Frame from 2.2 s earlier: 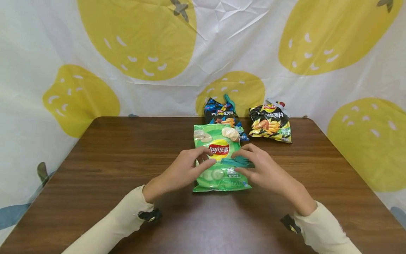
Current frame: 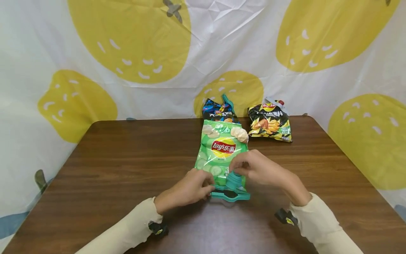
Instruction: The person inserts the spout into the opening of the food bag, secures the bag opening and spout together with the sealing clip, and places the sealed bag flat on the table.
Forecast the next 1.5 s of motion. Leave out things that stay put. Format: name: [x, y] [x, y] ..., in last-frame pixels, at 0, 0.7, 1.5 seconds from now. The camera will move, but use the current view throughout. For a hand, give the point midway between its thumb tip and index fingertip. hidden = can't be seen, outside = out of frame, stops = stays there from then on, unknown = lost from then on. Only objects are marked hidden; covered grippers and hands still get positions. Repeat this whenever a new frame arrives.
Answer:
teal capped spout: [233, 181] [226, 167] [241, 139]
left hand: [216, 185] [229, 164] [230, 137]
right hand: [233, 170] [229, 150] [241, 140]

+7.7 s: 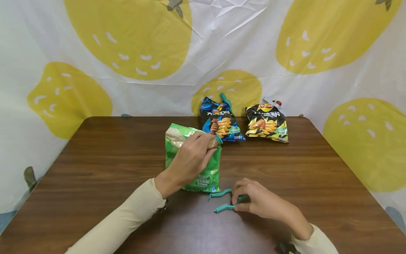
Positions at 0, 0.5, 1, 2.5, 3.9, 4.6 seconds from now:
green Lay's chip bag: [193, 158] [193, 159] [194, 160] [194, 165] [188, 168] [182, 173]
teal sealing clip: [230, 200] [239, 188] [236, 165] [218, 144] [213, 148] [208, 151]
teal capped spout: [218, 140] [219, 141] [219, 141] [223, 145] [218, 150] [215, 155]
left hand: [218, 142] [218, 145] [219, 145] [217, 137] [213, 135] [174, 165]
right hand: [233, 202] [243, 188] [242, 172] [220, 146] [215, 148] [212, 151]

